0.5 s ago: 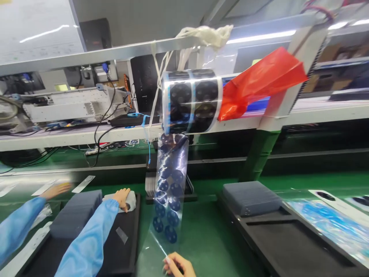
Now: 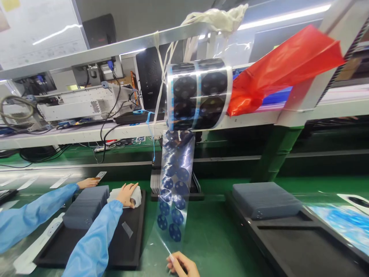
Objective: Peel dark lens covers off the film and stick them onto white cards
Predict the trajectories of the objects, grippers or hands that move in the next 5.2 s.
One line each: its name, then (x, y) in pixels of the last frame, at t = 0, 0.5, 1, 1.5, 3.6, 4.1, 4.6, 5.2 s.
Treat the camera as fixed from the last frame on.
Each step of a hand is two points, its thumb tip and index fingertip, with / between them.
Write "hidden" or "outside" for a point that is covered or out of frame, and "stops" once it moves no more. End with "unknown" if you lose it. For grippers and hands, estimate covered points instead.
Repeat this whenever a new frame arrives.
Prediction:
clear film strip with dark lens covers: hidden hidden (182, 183) (181, 179) (179, 210) (179, 220) (186, 224) (187, 222)
left hand: (132, 206)/(138, 184) (127, 212)/(129, 197) (137, 220)/(139, 214) (155, 254)/(150, 235) unknown

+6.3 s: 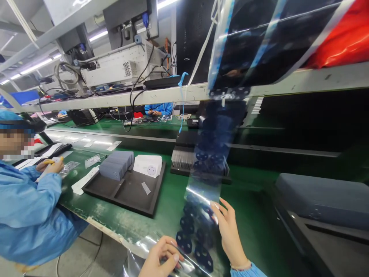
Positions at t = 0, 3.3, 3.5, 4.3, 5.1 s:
clear film strip with dark lens covers: (206, 185) hidden hidden (209, 156) (209, 156)
white phone-shaped card: (147, 166) (145, 166) (148, 167) (192, 198) (197, 207)
dark round lens cover: hidden hidden hidden (207, 198) (199, 195)
left hand: (178, 252)/(176, 248) (155, 170)/(156, 165) (154, 162)/(153, 159) (185, 177)/(184, 181) (193, 191)/(196, 193)

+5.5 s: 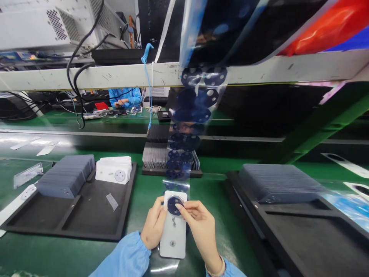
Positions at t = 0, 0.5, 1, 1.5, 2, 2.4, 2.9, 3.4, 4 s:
white phone-shaped card: (174, 225) (173, 226) (172, 226) (172, 227) (172, 226) (174, 223) (175, 234) (176, 230) (173, 231)
left hand: (169, 204)/(172, 202) (169, 204)/(172, 202) (169, 204)/(172, 201) (170, 204)/(173, 201) (174, 209)/(174, 203) (175, 212)/(169, 203) (176, 209)/(169, 208) (179, 216)/(173, 205) (175, 212)/(169, 204)
right hand: (178, 206)/(183, 208) (178, 205)/(183, 208) (177, 207)/(183, 209) (177, 206)/(182, 209) (176, 207)/(181, 210) (175, 206)/(188, 197) (183, 202)/(179, 206) (172, 207)/(173, 201) (178, 202)/(174, 198)

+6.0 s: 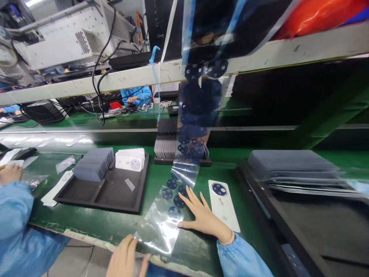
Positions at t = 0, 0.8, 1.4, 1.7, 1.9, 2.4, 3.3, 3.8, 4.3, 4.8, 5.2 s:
clear film strip with dark lens covers: (183, 173) (187, 165) (186, 166) (184, 167) (185, 166) (191, 150) stops
white phone-shaped card: (129, 161) (129, 161) (129, 161) (130, 162) (129, 159) (175, 186) (182, 199) (181, 200) (182, 200) (185, 202) (184, 207)
dark round lens cover: hidden hidden hidden (186, 183) (188, 177) (195, 179) (186, 186) (186, 187) (186, 186) (184, 187) (186, 190)
right hand: (178, 224)/(179, 193) (171, 217)/(171, 198) (192, 188)/(191, 183) (188, 181)/(189, 179) (191, 179)/(191, 178) (196, 178)/(197, 179) (185, 183)/(189, 185) (186, 184)/(189, 185) (185, 184)/(188, 186) (182, 186)/(197, 171) (190, 180)/(186, 181)

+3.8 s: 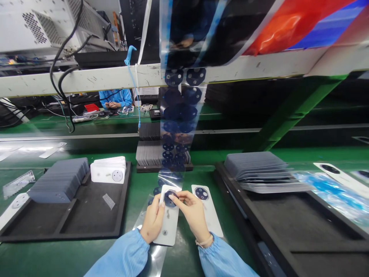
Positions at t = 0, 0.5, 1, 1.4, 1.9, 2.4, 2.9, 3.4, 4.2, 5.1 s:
white phone-shaped card: (167, 216) (167, 216) (171, 218) (171, 224) (176, 223) (175, 222) (209, 210) stops
white phone-shaped card: (107, 172) (107, 172) (107, 172) (107, 172) (107, 172) (107, 172) (106, 172) (106, 173) (136, 197) (151, 210)
dark round lens cover: (171, 199) (170, 198) (169, 199) (171, 203) (173, 200) (172, 200) (205, 191) (206, 194) stops
left hand: (164, 200)/(167, 197) (164, 201)/(167, 198) (169, 205)/(165, 203) (171, 204)/(166, 206) (177, 210)/(169, 201) (176, 209)/(169, 202) (127, 181)/(126, 173) (116, 178)/(116, 167) (130, 179)/(130, 178) (148, 192)/(147, 190)
right hand: (170, 196)/(174, 196) (170, 196)/(173, 197) (167, 199)/(181, 180) (174, 192)/(171, 192) (168, 197)/(173, 188) (173, 192)/(173, 187) (201, 185)/(207, 178) (152, 210)/(153, 192) (160, 204)/(153, 204) (171, 191)/(172, 192)

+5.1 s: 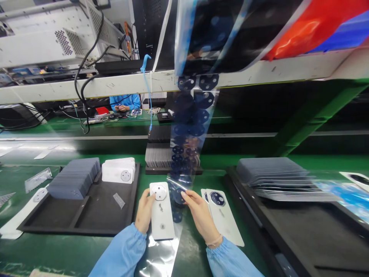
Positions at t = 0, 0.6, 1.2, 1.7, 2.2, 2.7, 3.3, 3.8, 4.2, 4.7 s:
white phone-shaped card: (161, 211) (175, 221) (176, 222) (176, 222) (175, 222) (172, 221) (174, 227) (209, 215) (219, 219) (219, 219)
dark round lens cover: (180, 196) (173, 201) (173, 202) (174, 202) (173, 202) (171, 203) (171, 204) (203, 196) (212, 201) (212, 201)
left hand: (158, 193)/(156, 191) (171, 203)/(169, 199) (171, 203)/(169, 198) (171, 203)/(170, 198) (171, 204)/(170, 198) (174, 205)/(167, 200) (174, 206)/(166, 201) (150, 191)/(148, 180) (126, 180)/(123, 166) (121, 170)/(116, 171)
right hand: (181, 193)/(182, 194) (175, 200)/(180, 204) (175, 200)/(181, 206) (176, 201)/(180, 205) (175, 200)/(180, 205) (172, 204)/(182, 200) (175, 201)/(170, 199) (201, 189)/(199, 191) (178, 208)/(183, 188) (170, 218)/(170, 205)

